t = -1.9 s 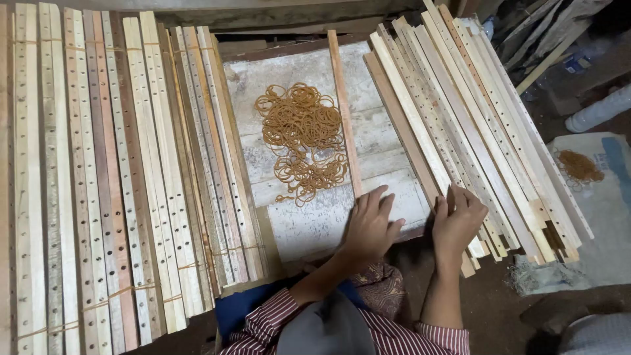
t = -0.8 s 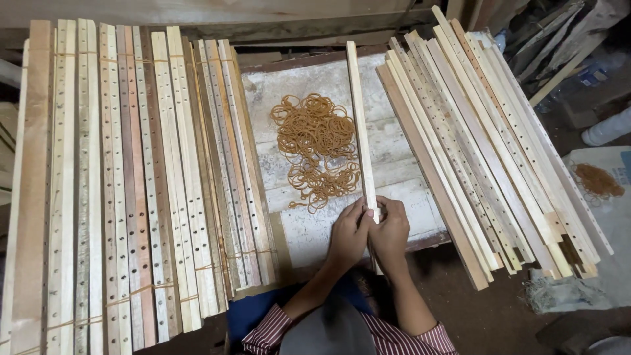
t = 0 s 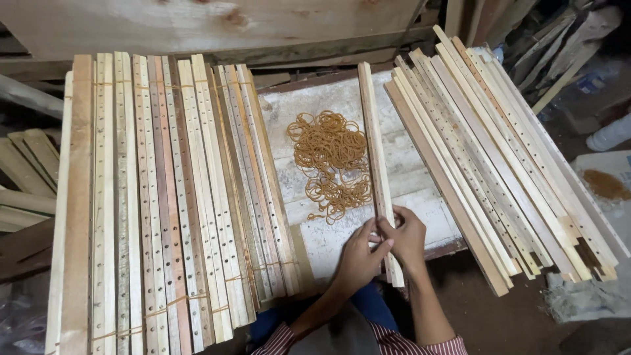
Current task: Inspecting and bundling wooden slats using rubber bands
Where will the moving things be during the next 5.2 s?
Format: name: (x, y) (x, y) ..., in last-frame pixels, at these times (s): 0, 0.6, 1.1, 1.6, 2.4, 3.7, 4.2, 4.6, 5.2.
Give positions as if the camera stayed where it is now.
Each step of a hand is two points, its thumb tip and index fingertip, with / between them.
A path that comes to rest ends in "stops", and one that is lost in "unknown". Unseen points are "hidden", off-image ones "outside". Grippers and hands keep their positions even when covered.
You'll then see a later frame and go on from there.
pair of drilled wooden slats: (380, 176) (365, 168) (364, 168) (440, 196) (183, 244) (178, 263) (187, 263) (179, 264) (180, 262)
rubber band: hidden hidden hidden hidden (333, 248) (389, 217) (378, 221) (373, 220) (389, 214)
left hand: (393, 240)/(375, 216) (375, 258)/(364, 224) (369, 257)/(361, 223) (315, 252)/(327, 230) (332, 253)/(331, 248) (334, 236)/(316, 223) (344, 240)/(324, 225) (343, 241)/(325, 225) (342, 236)/(325, 222)
right hand: (380, 219)/(391, 208) (362, 214)/(368, 200) (360, 213)/(365, 201) (493, 170)/(490, 161) (337, 190)/(340, 178) (373, 227)/(380, 204) (348, 221)/(348, 213) (346, 215)/(348, 209) (393, 214)/(404, 215)

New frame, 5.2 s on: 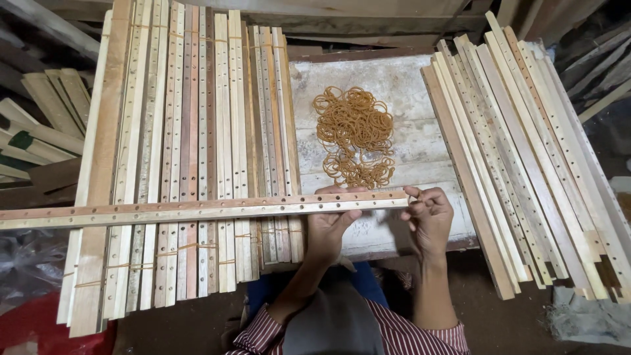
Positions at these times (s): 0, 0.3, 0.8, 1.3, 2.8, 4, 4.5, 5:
pair of drilled wooden slats: (197, 210) (198, 211) (194, 211) (206, 199) (359, 135) (407, 182) (267, 185) (213, 192)
rubber band: (408, 199) (392, 201) (378, 208) hidden hidden (296, 173) (115, 196) (62, 199)
left hand: (358, 211)/(343, 195) (361, 209)/(343, 194) (366, 211)/(363, 206) (376, 223)/(368, 203) (378, 222)/(372, 210) (390, 215)/(374, 179) (244, 194)/(230, 169) (316, 194)/(298, 170)
right hand: (413, 199)/(424, 202) (387, 210)/(382, 181) (403, 228)/(385, 268) (411, 209)/(394, 202) (356, 235)/(348, 234) (435, 184)/(428, 171) (416, 179)/(404, 165) (399, 183)/(398, 172)

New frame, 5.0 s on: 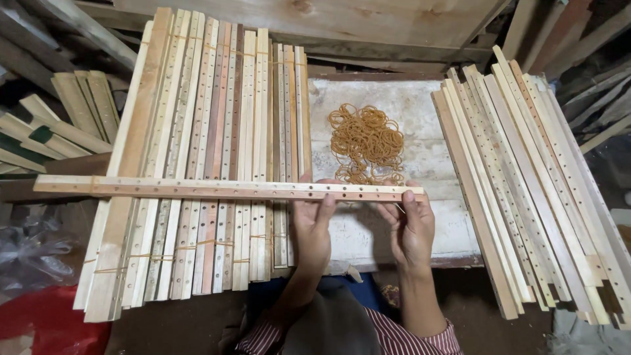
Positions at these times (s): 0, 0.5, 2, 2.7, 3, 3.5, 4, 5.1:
pair of drilled wooden slats: (232, 190) (216, 188) (212, 191) (216, 192) (217, 192) (222, 196) (216, 190) (286, 124)
rubber band: (94, 184) (84, 180) (81, 182) (81, 183) (81, 182) (83, 182) (78, 184) hidden
rubber band: hidden hidden (384, 204) (397, 204) (391, 207) (401, 208) (374, 219) (376, 230)
left hand: (332, 197)/(314, 174) (361, 202)/(347, 182) (356, 200)/(344, 184) (365, 208)/(345, 187) (366, 209)/(345, 189) (365, 214)/(352, 196) (363, 202)/(359, 185) (366, 209)/(342, 165)
right hand: (409, 195)/(407, 185) (350, 218)/(358, 212) (379, 215)/(384, 207) (397, 212)/(393, 211) (406, 218)/(398, 213) (406, 218)/(400, 185) (362, 265)/(373, 266) (381, 240)/(380, 225)

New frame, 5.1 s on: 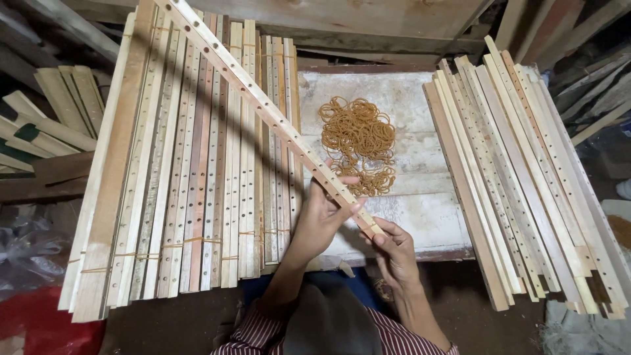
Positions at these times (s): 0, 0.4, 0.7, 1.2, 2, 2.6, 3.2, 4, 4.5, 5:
pair of drilled wooden slats: (276, 120) (338, 139) (334, 138) (365, 150) (298, 153) (269, 156) (267, 154) (269, 144) stops
light brown wooden slat: (462, 193) (462, 193) (462, 193) (462, 193) (462, 193) (462, 193) (462, 193) (462, 193) (461, 183) (421, 179)
left hand: (358, 206)/(333, 161) (367, 225)/(360, 194) (363, 225)/(358, 198) (369, 236)/(371, 209) (313, 225)/(296, 198) (307, 231)/(282, 197) (312, 230)/(277, 194) (443, 250)/(437, 229) (466, 264)/(462, 247) (434, 239)/(428, 226)
right hand: (375, 236)/(374, 221) (358, 236)/(354, 220) (351, 245)/(343, 234) (345, 259)/(336, 261) (309, 229)/(309, 203) (285, 221)/(271, 206) (281, 211)/(274, 192) (440, 238)/(440, 232) (480, 271)/(488, 255) (426, 255)/(433, 239)

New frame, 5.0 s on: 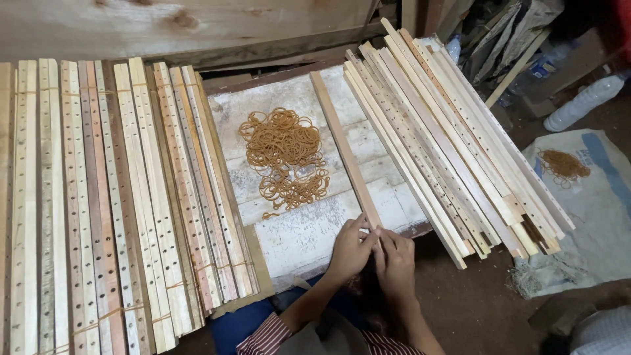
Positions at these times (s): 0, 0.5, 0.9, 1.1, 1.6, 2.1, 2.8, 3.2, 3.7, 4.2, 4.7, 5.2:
light brown wooden slat: (353, 173) (331, 169) stops
pale wooden slat: (402, 167) (402, 167) (401, 167) (401, 166) (395, 169) (397, 165) (397, 165) (389, 164) (375, 173) (374, 173) (379, 172) (379, 172)
left hand: (378, 228)/(372, 216) (356, 223)/(342, 207) (360, 238)/(339, 200) stops
right hand: (376, 244)/(379, 227) (353, 244)/(350, 225) (423, 220)/(427, 209) (423, 219)/(427, 208) (419, 213)/(419, 201) (424, 189)/(428, 180) (415, 192)/(431, 179) (408, 194)/(422, 184) (400, 198)/(414, 187) (378, 210)/(406, 180) (419, 190)/(433, 177) (457, 188)/(468, 174)

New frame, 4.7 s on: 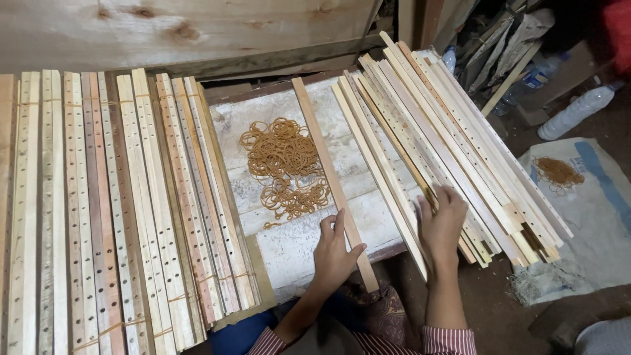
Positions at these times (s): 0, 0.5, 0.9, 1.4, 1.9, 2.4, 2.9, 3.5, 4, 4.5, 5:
cream wooden slat: hidden hidden hidden hidden (422, 158) (423, 160) (410, 165) (401, 171) (395, 172) stops
greyish wooden slat: (440, 158) (438, 158) (436, 162) (400, 169) (399, 168) (399, 168) hidden hidden (400, 161) stops
right hand: (419, 200)/(433, 186) (456, 197)/(466, 183) (456, 196)/(461, 187) (427, 209)/(423, 195) (439, 197)/(454, 179) (433, 202)/(441, 184) (433, 209)/(432, 190) (420, 212)/(420, 196) (410, 206)/(420, 191) (465, 173)/(477, 160) (473, 172)/(476, 169)

